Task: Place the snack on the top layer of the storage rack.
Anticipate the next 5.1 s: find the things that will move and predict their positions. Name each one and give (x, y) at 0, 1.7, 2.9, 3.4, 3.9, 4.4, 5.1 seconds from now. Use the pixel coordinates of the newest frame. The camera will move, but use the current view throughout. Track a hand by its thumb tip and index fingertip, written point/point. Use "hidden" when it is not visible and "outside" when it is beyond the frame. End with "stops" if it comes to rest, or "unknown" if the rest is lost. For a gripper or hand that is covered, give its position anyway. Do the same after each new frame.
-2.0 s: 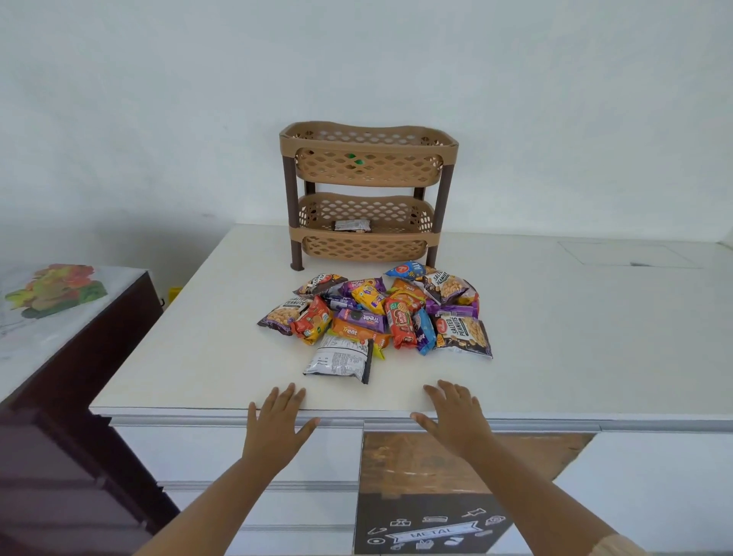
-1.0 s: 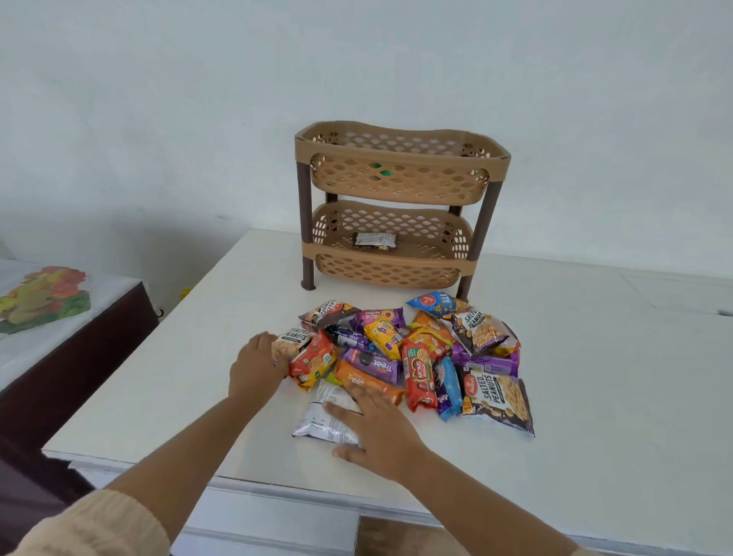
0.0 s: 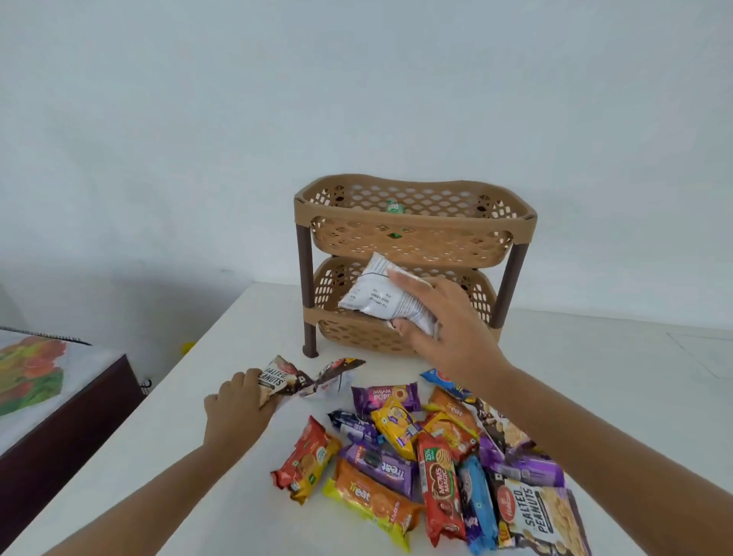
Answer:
white-backed snack packet: (384, 296) (433, 221) (432, 215) stops
salted peanuts packet: (278, 378) (366, 214) (359, 206) stops
red and yellow biscuit packet: (306, 460) (306, 460) (306, 460) (322, 452) (319, 446) (321, 404) (356, 205)
long red biscuit packet: (440, 487) (440, 487) (440, 487) (429, 475) (431, 476) (435, 450) (443, 229)
left hand: (278, 392)/(257, 375) (376, 208)/(359, 196) (381, 329)/(378, 291) (345, 456)/(324, 416) (331, 460)/(312, 422) (330, 418)/(320, 385) (363, 212)/(350, 178)
right hand: (397, 319)/(392, 267) (426, 208)/(445, 207) (425, 305)/(426, 284) (414, 469)/(435, 429) (416, 482)/(431, 439) (421, 454)/(434, 411) (433, 223)/(444, 183)

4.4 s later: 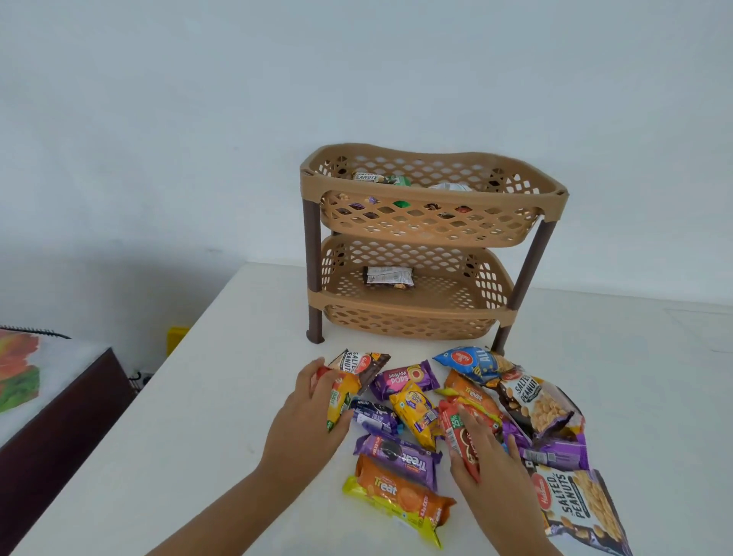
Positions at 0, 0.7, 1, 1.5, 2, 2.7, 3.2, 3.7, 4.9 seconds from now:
red and yellow biscuit packet: (338, 394) (381, 177) (375, 123) (356, 181) (344, 217) (349, 218) (344, 211) (340, 206) (340, 206)
long red biscuit packet: (462, 438) (484, 200) (480, 138) (417, 180) (416, 216) (416, 223) (420, 218) stops
salted peanuts packet: (576, 504) (576, 504) (576, 504) (576, 504) (576, 504) (576, 504) (576, 504) (576, 504) (554, 487)
left hand: (351, 410)/(337, 375) (391, 184)/(375, 144) (384, 132)/(369, 100) (359, 182)/(343, 159) (361, 193)/(345, 171) (362, 176)/(351, 167) (378, 219)/(378, 189) (369, 406)/(364, 371) (395, 514)/(386, 483)
right hand: (449, 444)/(461, 399) (478, 197)/(491, 151) (479, 121)/(492, 93) (407, 175)/(417, 168) (405, 198)/(413, 210) (412, 196)/(422, 193) (411, 196)/(411, 172) (536, 411)/(532, 390) (547, 522)/(545, 468)

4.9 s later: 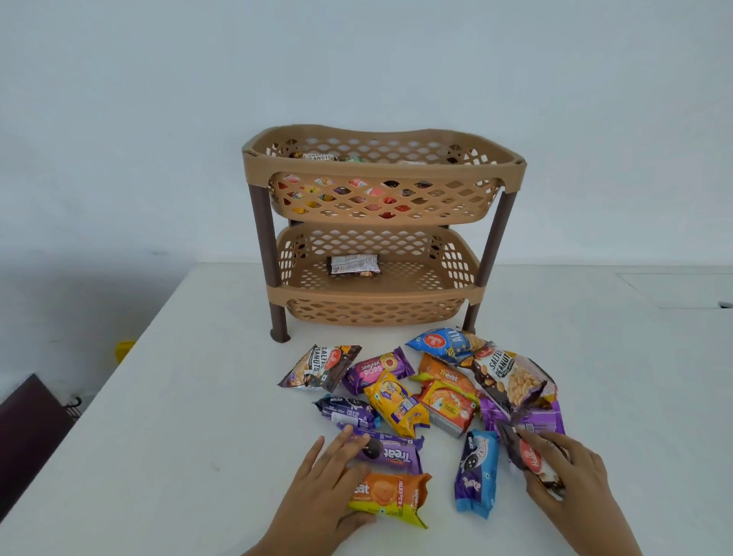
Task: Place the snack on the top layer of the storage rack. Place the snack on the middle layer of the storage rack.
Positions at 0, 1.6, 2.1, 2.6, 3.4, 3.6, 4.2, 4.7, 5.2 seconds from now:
orange Treat biscuit packet: (384, 495) (438, 169) (434, 184) (432, 197) stops
salted peanuts packet: (534, 459) (454, 141) (443, 164) (434, 165) (434, 165) (434, 165) hidden hidden hidden
purple Treat biscuit packet: (387, 451) (387, 451) (387, 451) (387, 451) (387, 451) (387, 451) (387, 451) (387, 451) (379, 471)
left hand: (379, 513)/(367, 481) (426, 172)/(422, 159) unknown
right hand: (531, 494)/(525, 441) (437, 142)/(440, 131) (423, 152)/(430, 158) (429, 122)/(432, 129) (446, 284)/(426, 267) (448, 359)/(435, 339) (457, 474)/(456, 443) (432, 490)/(442, 440) (453, 494)/(455, 460)

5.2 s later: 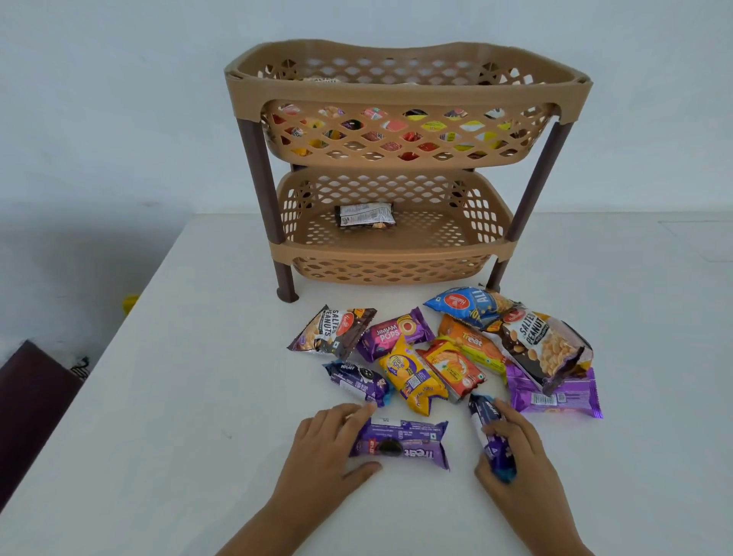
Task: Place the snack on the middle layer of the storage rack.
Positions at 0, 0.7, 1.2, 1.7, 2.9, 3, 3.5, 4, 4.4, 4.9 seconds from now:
purple Treat biscuit packet: (399, 443) (382, 399) (361, 232) (334, 237) stops
blue cookie packet: (493, 438) (494, 374) (415, 212) (384, 219) (372, 242) stops
left hand: (385, 470)/(375, 411) (375, 432)/(359, 370) (355, 246)/(341, 218) (331, 232)/(314, 215) (333, 210)/(315, 206) (338, 204)/(322, 195) (320, 309)/(304, 277) (321, 410)/(304, 372) (323, 403)/(305, 364) (323, 389)/(295, 352)
right hand: (475, 462)/(479, 432) (487, 385)/(500, 366) (409, 221)/(413, 201) (380, 227)/(378, 216) (366, 205)/(379, 227) (362, 213)/(370, 228) (400, 324)/(397, 291) (445, 425)/(449, 382) (487, 406)/(507, 371) (509, 373)/(544, 326)

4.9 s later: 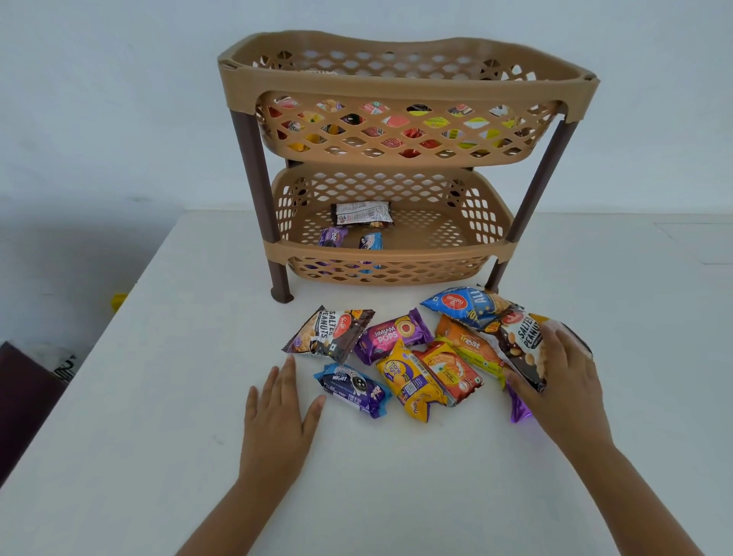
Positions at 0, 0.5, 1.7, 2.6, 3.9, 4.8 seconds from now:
salted peanuts packet: (330, 331) (330, 331) (342, 333) (322, 341) (425, 227) (410, 239)
salted peanuts packet: (528, 342) (507, 358) (499, 358) (465, 343) (443, 220) (449, 236)
left hand: (319, 393)/(290, 354) (330, 386)/(297, 338) (339, 357)/(321, 306) (314, 369)/(292, 345) (415, 227)/(390, 211) (438, 219)/(421, 195)
right hand: (509, 376)/(544, 329) (496, 379)/(522, 346) (499, 386)/(519, 351) (470, 382)/(482, 332) (446, 226)/(452, 202) (444, 200)/(443, 202)

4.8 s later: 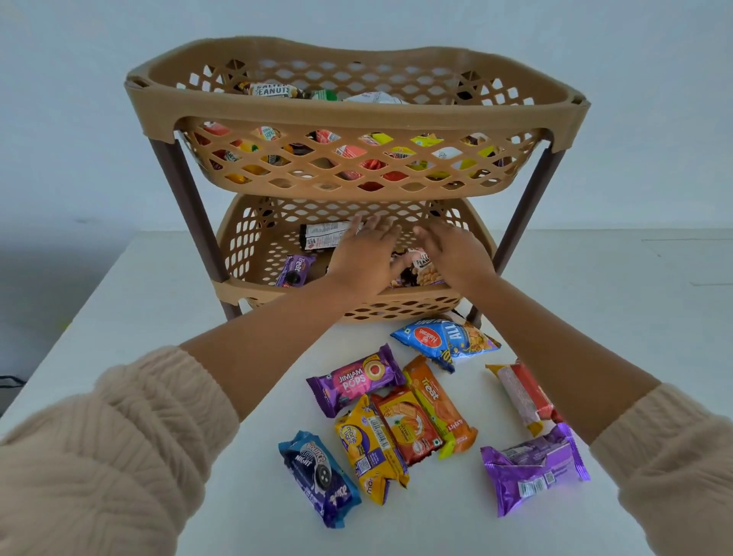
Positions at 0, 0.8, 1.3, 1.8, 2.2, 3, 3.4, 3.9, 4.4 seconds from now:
blue cookie packet: (320, 478) (320, 478) (323, 482) (324, 477) (294, 431) (292, 237) (291, 232) (301, 244) hidden
orange Treat biscuit packet: (439, 406) (439, 406) (433, 407) (439, 408) (452, 393) (417, 241) (407, 223) (404, 225) (398, 232)
left hand: (411, 250)/(394, 221) (347, 500)/(319, 413) (347, 530)/(314, 425) (349, 507)/(328, 440) (312, 457)/(303, 413) (307, 236)/(281, 218) (302, 236)/(280, 223) (308, 244)/(284, 231) (295, 244)/(277, 218)
right hand: (418, 228)/(418, 228) (441, 433)/(441, 396) (437, 439)/(445, 393) (439, 446)/(443, 396) (458, 406)/(468, 379) (420, 252)/(437, 227) (412, 225)/(421, 210) (418, 220)/(441, 216) (414, 213)/(419, 223)

